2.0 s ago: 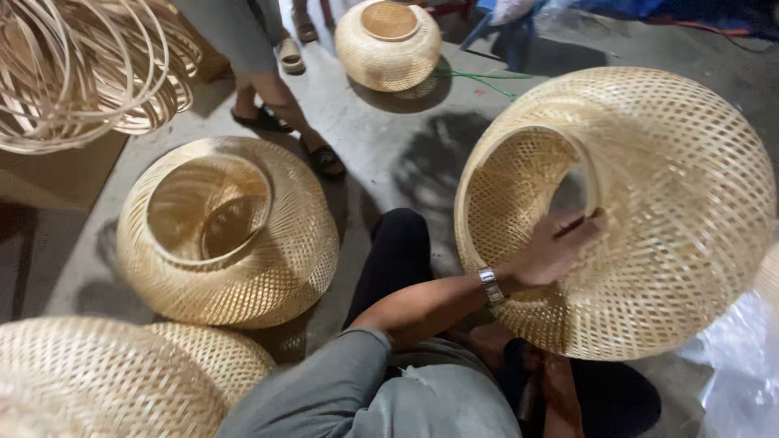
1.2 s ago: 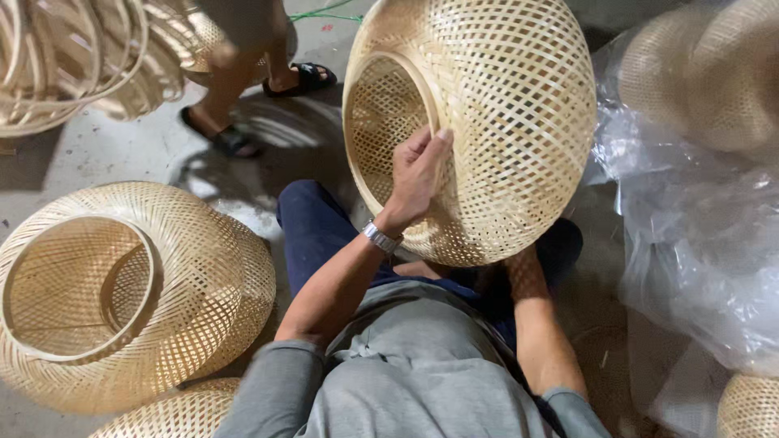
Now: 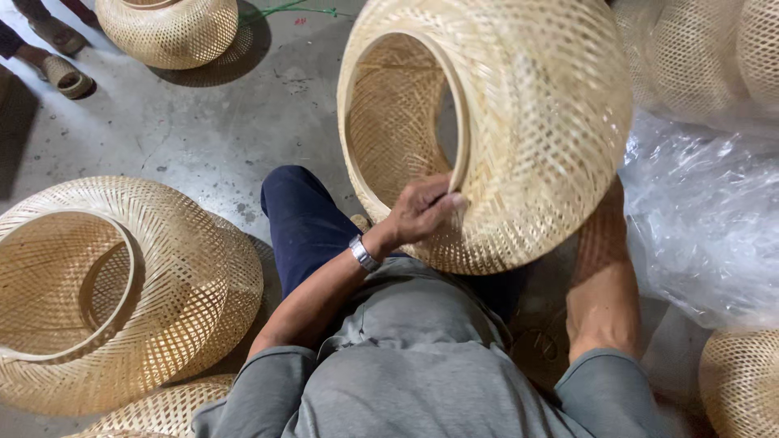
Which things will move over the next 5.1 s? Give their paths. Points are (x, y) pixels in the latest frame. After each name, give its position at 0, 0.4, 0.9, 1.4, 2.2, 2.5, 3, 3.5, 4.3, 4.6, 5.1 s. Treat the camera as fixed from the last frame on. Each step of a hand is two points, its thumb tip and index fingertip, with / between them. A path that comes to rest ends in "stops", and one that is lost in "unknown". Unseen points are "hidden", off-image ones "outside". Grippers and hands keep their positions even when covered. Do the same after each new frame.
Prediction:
round woven bamboo lampshade: (484, 128) (501, 122) (427, 99) (401, 93) (433, 96) (461, 100) (479, 90) (413, 102) (404, 102) (409, 93) (409, 84)
knife with red and white band: hidden hidden (567, 177) (557, 130) (562, 143) (558, 154) (554, 171) (550, 186) (494, 227) (493, 234) (487, 230)
left hand: (460, 195)/(467, 196) (363, 80)/(426, 78) (400, 69)/(414, 75) (398, 119)/(406, 103) (436, 176)/(432, 153) (446, 222)/(447, 189) (333, 36)/(412, 31) (399, 90)/(409, 100) (433, 140)/(424, 123) (441, 150)/(428, 126) (454, 181)/(432, 166)
right hand: (580, 103)/(555, 90) (589, 120)/(568, 106) (583, 122)/(555, 137) (557, 81)/(541, 90) (579, 60)/(543, 63) (578, 73)/(546, 68) (572, 91)/(542, 97) (563, 140)/(531, 149) (500, 186)/(495, 194) (501, 185)/(493, 197) (496, 178)/(478, 190)

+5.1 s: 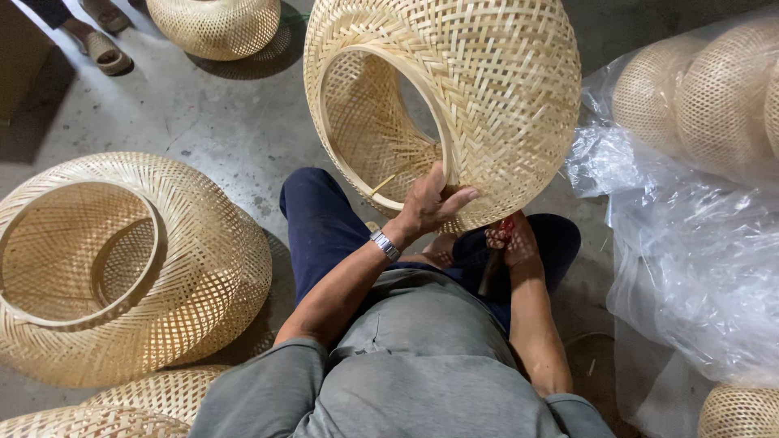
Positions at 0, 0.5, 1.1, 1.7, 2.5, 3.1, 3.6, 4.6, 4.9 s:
round woven bamboo lampshade: (442, 97) (463, 115) (480, 119) (427, 144) (448, 130) (460, 114) (465, 122) (563, 156) (577, 161)
knife with red and white band: (498, 249) hidden hidden (547, 167) (554, 148) (561, 128) (519, 146) (550, 236) (553, 246)
left hand: (474, 195)/(454, 179) (456, 236)/(434, 214) (416, 201)/(424, 168) (379, 122)/(389, 152) (387, 158)/(392, 178) (353, 168)/(375, 149) (353, 189)/(385, 173) (394, 201)/(422, 200) (412, 165)/(405, 128)
right hand: (513, 198)/(493, 208) (590, 133)/(570, 133) (595, 111)/(574, 116) (542, 115)/(527, 131) (546, 131)/(521, 125) (506, 90)/(513, 102) (455, 154)/(472, 137) (464, 234)/(508, 216) (468, 237)/(511, 214)

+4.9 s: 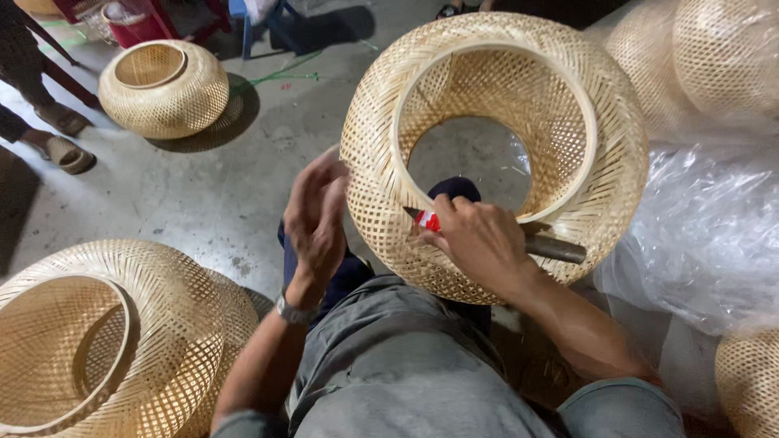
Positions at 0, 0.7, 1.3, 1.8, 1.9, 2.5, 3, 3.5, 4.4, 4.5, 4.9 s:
round woven bamboo lampshade: (493, 156) (497, 158) (437, 95) (383, 150) (384, 160) (425, 161) (398, 161) (388, 161) (391, 159) (392, 156) (387, 147)
knife with red and white band: (493, 235) (494, 243) (547, 222) (534, 196) (532, 191) (517, 159) (519, 194) (504, 187) (535, 105) (554, 158) (522, 166)
left hand: (345, 188)/(334, 158) (463, 26)/(471, 39) (439, 22)/(448, 20) (379, 100)/(391, 94) (380, 106)/(393, 100) (386, 118)/(405, 105) (391, 119)/(394, 97) (390, 123)/(392, 101) (373, 120)/(384, 102) (364, 115)/(378, 100) (345, 132)/(355, 113)
right hand: (417, 243)/(451, 214) (418, 249)/(440, 217) (476, 204)/(485, 186) (512, 145)/(516, 131) (509, 147)/(513, 131) (495, 156)/(507, 127) (463, 180)/(470, 137) (438, 181)/(435, 129) (520, 109)/(528, 96) (524, 113)/(535, 125) (504, 121)/(498, 130)

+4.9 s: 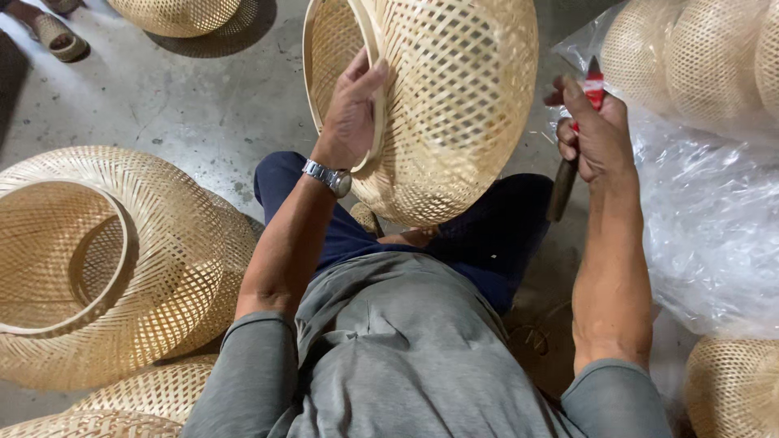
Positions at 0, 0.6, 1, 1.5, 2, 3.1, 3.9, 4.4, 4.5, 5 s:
round woven bamboo lampshade: (422, 91) (427, 113) (430, 111) (434, 113) (436, 110) (412, 105) (405, 115) (411, 119) stops
knife with red and white band: (577, 140) (536, 133) (525, 138) (534, 132) (541, 146) (540, 153) (530, 147) (566, 156) (568, 157) (572, 152)
left hand: (376, 65)/(390, 42) (356, 106)/(370, 79) (355, 121)/(372, 97) (333, 96)/(375, 107) (333, 45)/(370, 53) (388, 84)/(411, 97) (368, 89)/(386, 85) (388, 96)/(402, 81) (392, 97)/(406, 81) (396, 102)/(411, 84)
right hand: (571, 82)/(559, 91) (542, 65)/(515, 88) (531, 72)/(515, 98) (500, 102)/(501, 90) (509, 138)/(517, 101) (498, 132)/(537, 93) (471, 160)/(533, 99) (501, 139)/(515, 100) (491, 145)/(505, 95) (476, 141)/(468, 100)

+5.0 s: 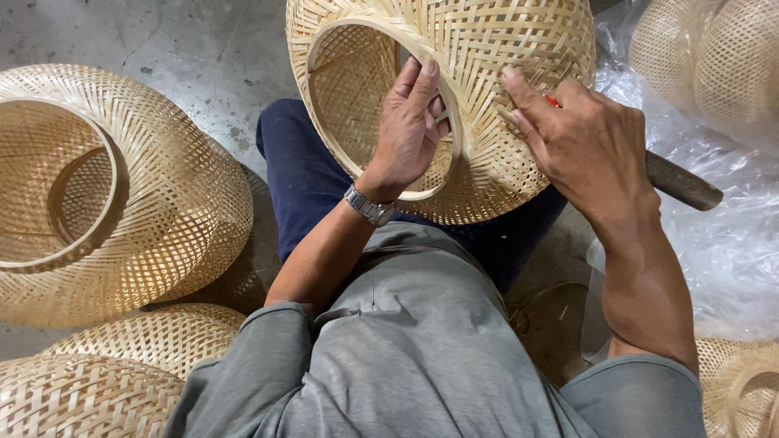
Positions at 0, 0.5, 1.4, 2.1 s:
round woven bamboo lampshade: (441, 89) (440, 81) (462, 92) (469, 100)
knife with red and white band: (612, 146) (645, 30) (622, 137) (576, 134)
left hand: (426, 68)/(444, 49) (414, 53)/(437, 54) (480, 35)/(486, 36) (482, 75)/(493, 60)
right hand: (509, 122)/(508, 75) (624, 49)/(644, 8) (562, 122)/(584, 92) (516, 134)/(561, 102)

